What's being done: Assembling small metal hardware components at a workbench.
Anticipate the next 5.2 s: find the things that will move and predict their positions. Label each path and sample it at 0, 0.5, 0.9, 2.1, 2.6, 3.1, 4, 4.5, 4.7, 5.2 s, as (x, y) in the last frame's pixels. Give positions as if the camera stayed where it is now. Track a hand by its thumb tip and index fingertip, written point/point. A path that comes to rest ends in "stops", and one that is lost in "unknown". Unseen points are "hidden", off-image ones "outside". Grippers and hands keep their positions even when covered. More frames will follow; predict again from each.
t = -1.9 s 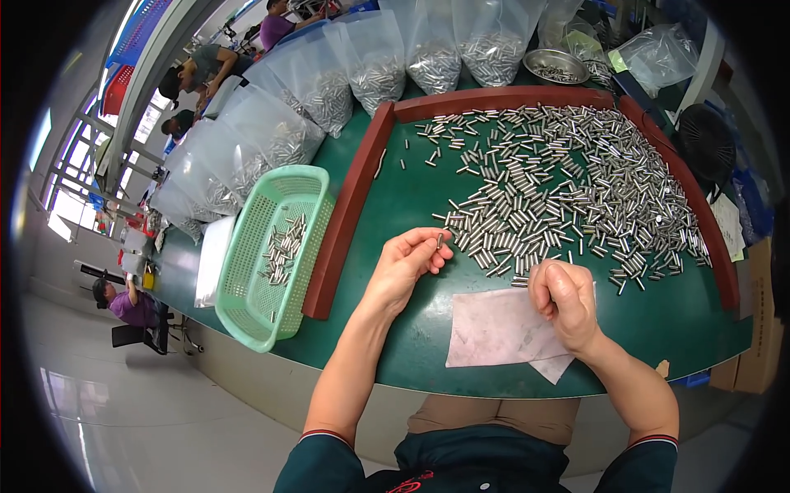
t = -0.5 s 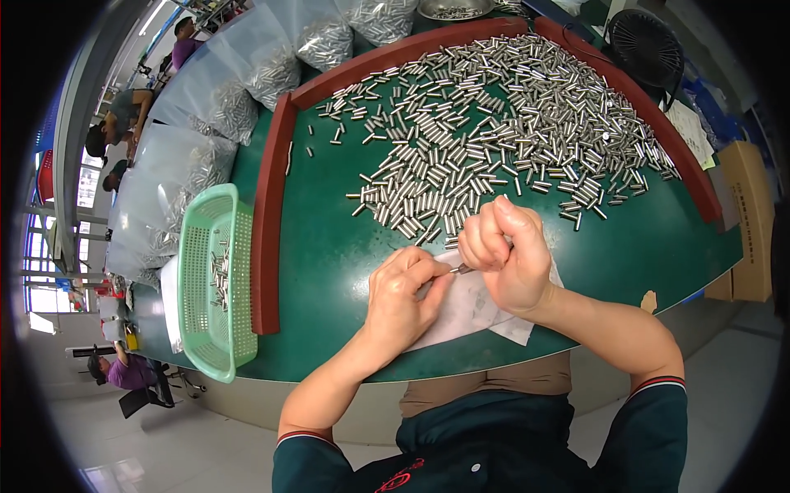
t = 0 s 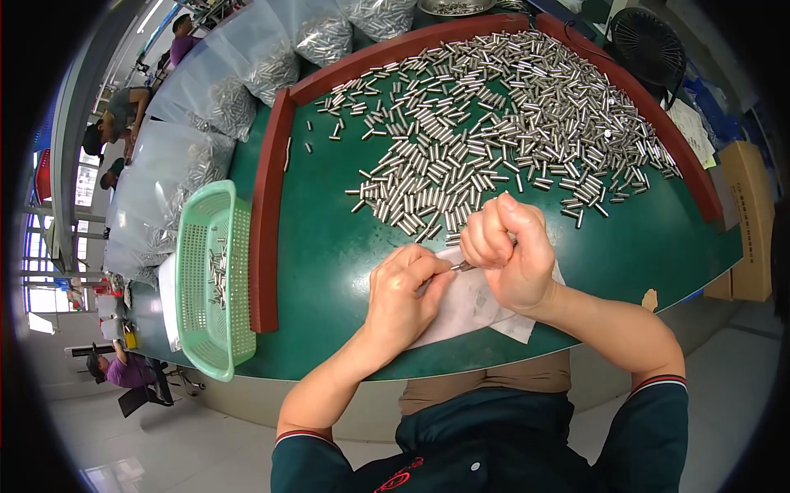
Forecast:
small steel pin: (454, 267) (453, 266) (403, 237) hidden hidden hidden hidden hidden hidden hidden
small steel pin: hidden hidden hidden (338, 205) (354, 206) (349, 210) (442, 271) stops
left hand: (444, 276)/(440, 270) (443, 273)/(442, 268) (393, 239)/(406, 226) (324, 204)/(338, 207) (347, 206)/(359, 196) (342, 205)/(357, 199) (434, 277)/(425, 275) (438, 278)/(427, 276) (438, 280)/(426, 280) (435, 269)/(424, 271)
right hand: (501, 198)/(508, 253) (481, 214)/(493, 265) (495, 203)/(507, 254) (498, 190)/(508, 244) (499, 186)/(507, 240) unknown

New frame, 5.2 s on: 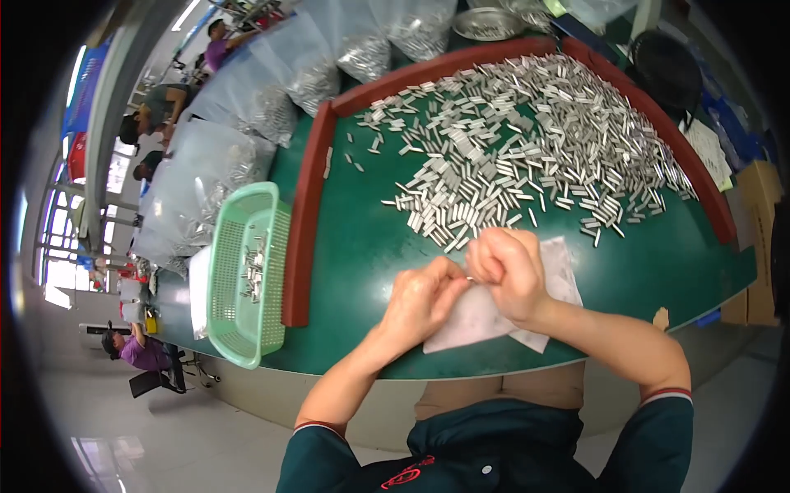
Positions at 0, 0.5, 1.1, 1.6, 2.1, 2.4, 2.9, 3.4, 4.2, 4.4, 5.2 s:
small steel pin: hidden (389, 203) (392, 212) (394, 213) (395, 214) (459, 277) (474, 288) (473, 288) hidden hidden hidden
left hand: (461, 282)/(451, 283) (354, 195)/(369, 208) (386, 216)/(389, 213) (386, 216)/(395, 213) (389, 216)/(398, 216) (456, 283)/(449, 277) (468, 297)/(457, 294) (467, 297)/(457, 294) (415, 249)/(418, 246) (355, 210)/(363, 205) (380, 216)/(390, 222)
right hand: (487, 235)/(500, 274) (504, 219)/(516, 264) (510, 221)/(521, 266) (509, 220)/(520, 265) (508, 221)/(519, 268) (509, 221)/(518, 267) (513, 228)/(518, 277) (511, 228)/(516, 278) (502, 247)/(515, 287) (502, 243)/(515, 283) (507, 235)/(519, 279)

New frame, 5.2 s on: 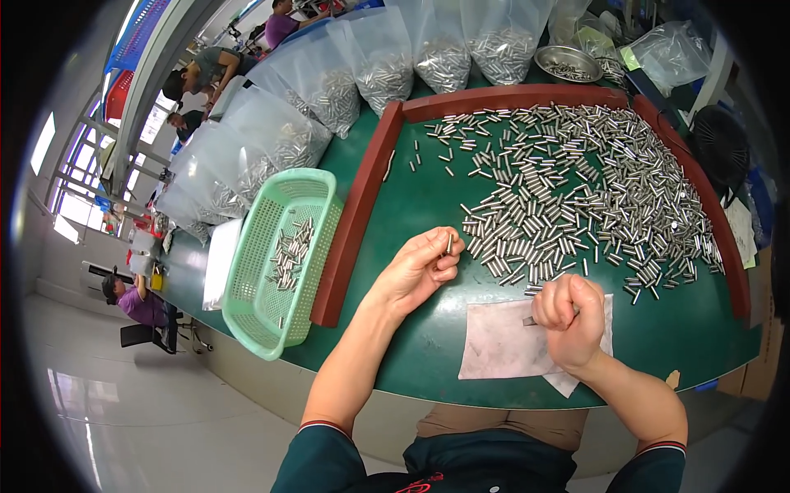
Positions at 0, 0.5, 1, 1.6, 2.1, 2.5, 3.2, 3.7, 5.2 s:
left hand: (444, 233)/(451, 241) (440, 231)/(449, 238) (432, 225)/(444, 232) (466, 228)/(466, 219) (434, 219)/(441, 223) (426, 224)/(421, 220) (438, 238)/(435, 225) (455, 242)/(455, 233) (459, 237)/(464, 239)

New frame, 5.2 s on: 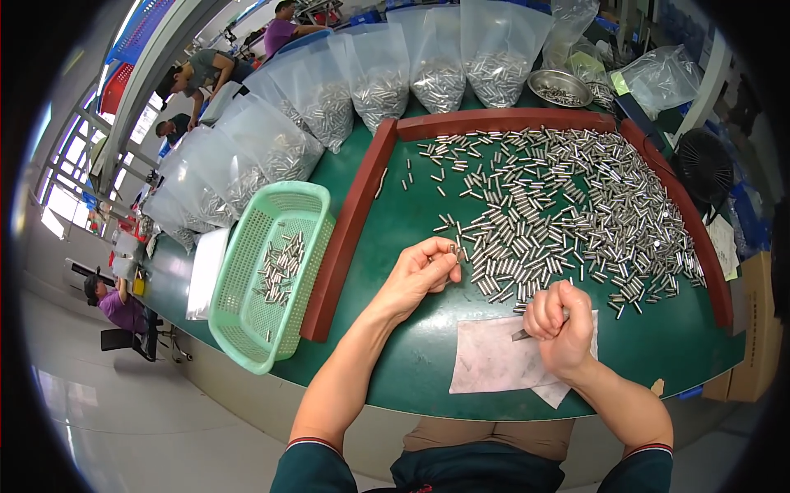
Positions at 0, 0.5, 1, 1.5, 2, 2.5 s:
small steel pin: (456, 251) (455, 251) (443, 251) (442, 251) (455, 256) (414, 251)
left hand: (450, 256)/(455, 258) (449, 257)/(456, 259) (436, 252)/(439, 254) (433, 251)/(449, 255) (451, 260)/(462, 261) (398, 226)/(424, 247)

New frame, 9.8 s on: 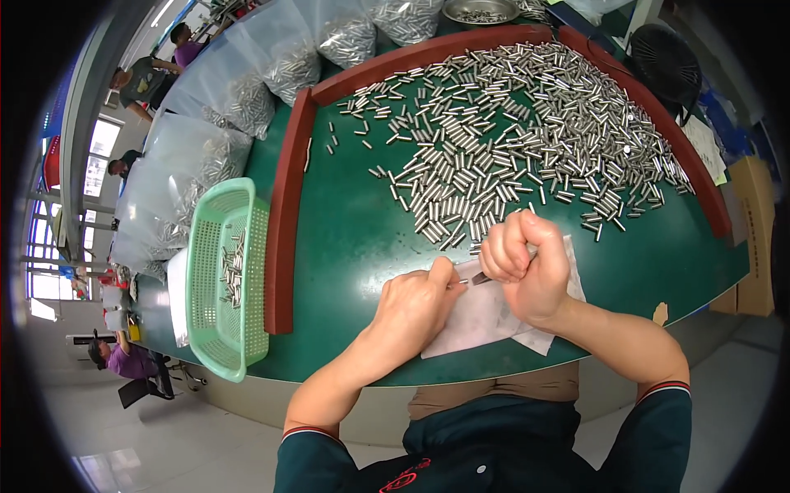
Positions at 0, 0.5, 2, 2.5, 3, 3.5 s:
small steel pin: hidden hidden (403, 203) (403, 203) (400, 222) (398, 220)
left hand: (453, 289)/(442, 282) (455, 290)/(442, 283) (360, 207)/(370, 222) (386, 210)/(383, 202) (391, 217)/(400, 219) (386, 212)/(400, 217)
right hand: (520, 216)/(523, 266) (514, 219)/(517, 271) (494, 226)/(507, 272) (495, 222)/(506, 270) stops

